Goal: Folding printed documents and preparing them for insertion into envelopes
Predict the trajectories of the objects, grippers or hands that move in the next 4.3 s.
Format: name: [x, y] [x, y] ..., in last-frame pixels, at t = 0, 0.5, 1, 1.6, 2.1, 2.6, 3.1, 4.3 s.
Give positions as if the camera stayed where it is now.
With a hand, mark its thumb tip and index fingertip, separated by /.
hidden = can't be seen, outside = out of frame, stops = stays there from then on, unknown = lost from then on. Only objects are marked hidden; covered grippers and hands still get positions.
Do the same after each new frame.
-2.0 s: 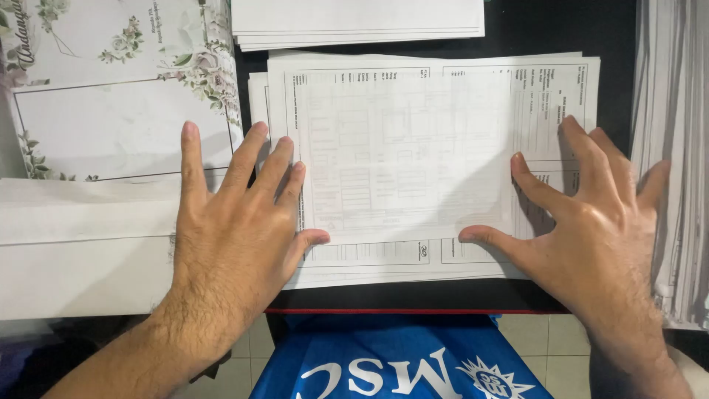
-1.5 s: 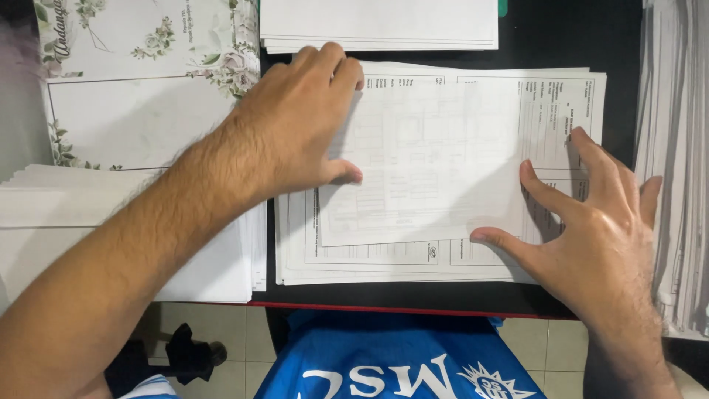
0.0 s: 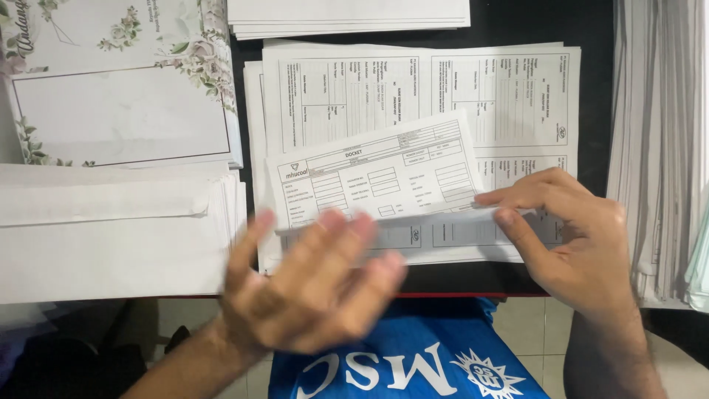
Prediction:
white printed docket form: [379, 194] [393, 206] [395, 184] [398, 176] [397, 173] [398, 170] [397, 171] [396, 179]
left hand: [386, 237]/[382, 261] [429, 230]/[447, 206] [441, 219]/[447, 172] [462, 232]/[435, 167] [461, 224]/[436, 164] [461, 220]/[435, 163] [459, 220]/[434, 164] [422, 210]/[399, 158]
right hand: [496, 216]/[491, 208] [488, 206]/[487, 193] [475, 215]/[489, 190] [456, 215]/[478, 180] [454, 212]/[477, 174] [455, 210]/[477, 173] [454, 211]/[477, 170] [450, 212]/[467, 174]

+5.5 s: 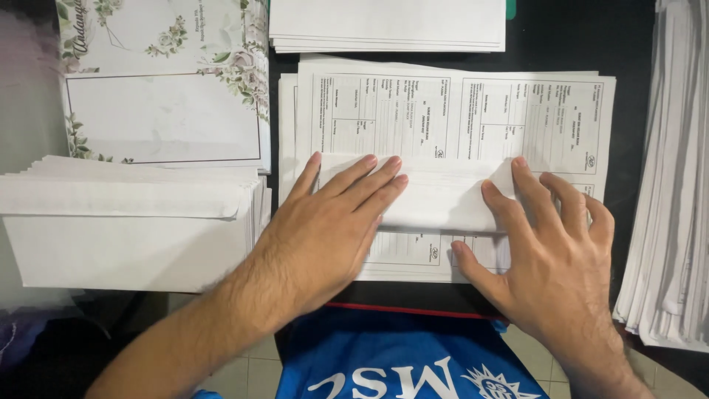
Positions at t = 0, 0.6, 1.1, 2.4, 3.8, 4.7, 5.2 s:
white printed docket form: [414, 194] [411, 195] [405, 194] [407, 193] [404, 191] [390, 196] [392, 193]
left hand: [375, 221]/[405, 177] [335, 210]/[394, 175] [371, 231]/[386, 174] [340, 226]/[376, 178] [338, 212]/[375, 176] [335, 223]/[382, 175] [328, 232]/[384, 178]
right hand: [456, 249]/[491, 189] [440, 243]/[490, 187] [438, 247]/[490, 192] [444, 241]/[486, 189] [420, 239]/[462, 164] [345, 218]/[462, 227] [350, 215]/[460, 236]

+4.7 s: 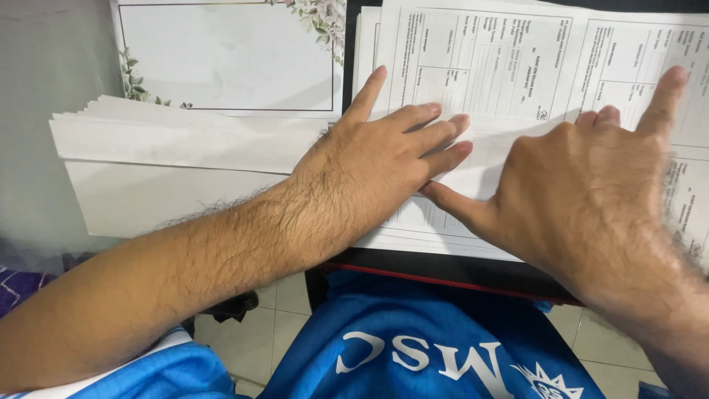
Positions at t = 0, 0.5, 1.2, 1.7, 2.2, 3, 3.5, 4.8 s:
white printed docket form: [474, 164] [476, 162] [489, 160] [500, 162] [504, 159] [496, 161] [485, 161] [509, 161]
left hand: [404, 191]/[468, 140] [393, 200]/[470, 143] [374, 209]/[469, 140] [374, 192]/[473, 144] [393, 190]/[433, 109] [380, 175]/[412, 103] [368, 175]/[405, 108] [429, 200]/[459, 111]
right hand: [422, 187]/[555, 205] [424, 183]/[554, 215] [513, 199]/[635, 150] [593, 219]/[615, 133] [615, 219]/[635, 139] [417, 207]/[442, 114] [437, 209]/[453, 105] [593, 215]/[624, 135]

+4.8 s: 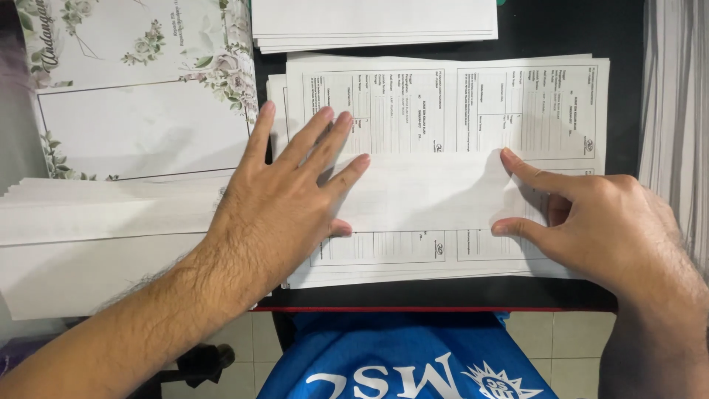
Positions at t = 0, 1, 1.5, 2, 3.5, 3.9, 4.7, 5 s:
white printed docket form: [419, 192] [408, 190] [441, 202] [465, 200] [462, 193] [467, 190] stops
left hand: [353, 236]/[364, 155] [374, 257]/[385, 179] [397, 246]/[387, 179] [377, 210]/[363, 172] [392, 228]/[408, 177] [394, 230]/[407, 176] [386, 240]/[409, 176] [390, 238]/[406, 174]
right hand: [497, 229]/[511, 157] [411, 263]/[420, 173] [425, 268]/[432, 208] [432, 258]/[439, 204] [437, 252]/[449, 205] [403, 298]/[403, 229] [528, 249]/[550, 214] [417, 238]/[414, 168]

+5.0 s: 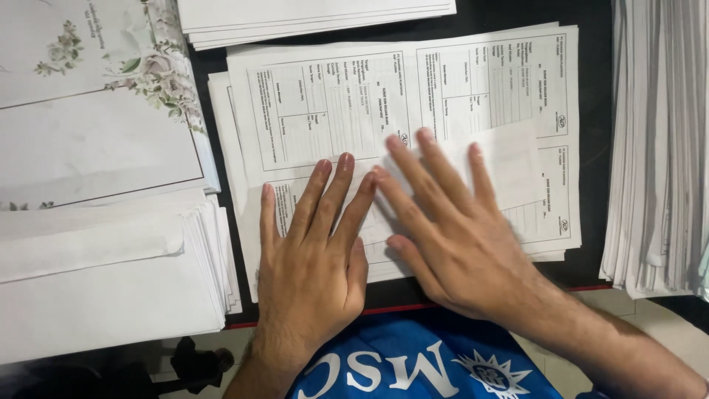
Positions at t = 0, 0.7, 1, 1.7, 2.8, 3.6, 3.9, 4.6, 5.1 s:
white printed docket form: [434, 180] [421, 186] [425, 183] [437, 188] [441, 199] [456, 187] [509, 191] [468, 143] [489, 143]
white peel-and-seal envelope: [315, 10] [315, 10] [315, 10] [315, 10] [315, 10] [341, 55] [356, 295] [401, 254] [364, 239]
left hand: [362, 241]/[370, 174] [391, 235]/[390, 159] [418, 218]/[411, 148] [364, 230]/[354, 161] [277, 77]/outside outside [394, 277]/[403, 173] [379, 243]/[402, 196] [406, 215]/[397, 215]
right hand: [389, 239]/[378, 166] [431, 208]/[428, 140] [436, 207]/[431, 139] [517, 184]/[533, 112] [468, 239]/[479, 154] [467, 238]/[502, 159] [475, 244]/[499, 125] [574, 191]/[552, 150] [531, 210]/[499, 199]

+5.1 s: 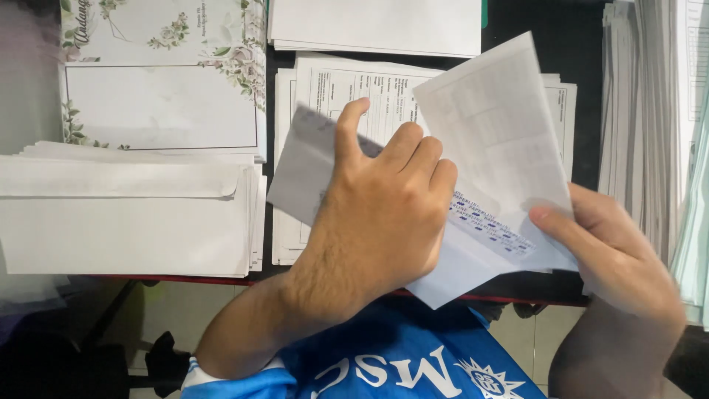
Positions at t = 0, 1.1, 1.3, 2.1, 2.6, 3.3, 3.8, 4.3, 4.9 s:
white printed docket form: [501, 155] [446, 181] [446, 181] [470, 201] [434, 192] [417, 190] hidden hidden hidden
white peel-and-seal envelope: [393, 205] [401, 230] [401, 234] [387, 243] [389, 236] [394, 227] [390, 226] [395, 203] [422, 173]
left hand: [432, 188]/[423, 189] [459, 253]/[438, 210] [456, 251]/[445, 219] [431, 255]/[432, 248] [443, 258]/[426, 249] [441, 245]/[435, 238] [443, 233]/[444, 248] [451, 230]/[434, 210] [391, 198]/[367, 151]
right hand: [532, 213]/[504, 206] [472, 236]/[472, 186] [481, 229]/[476, 183] [508, 200]/[508, 190] [471, 193]/[470, 188] [451, 223]/[450, 215] [457, 243]/[463, 265] [439, 226]/[443, 244] [463, 202]/[461, 196]

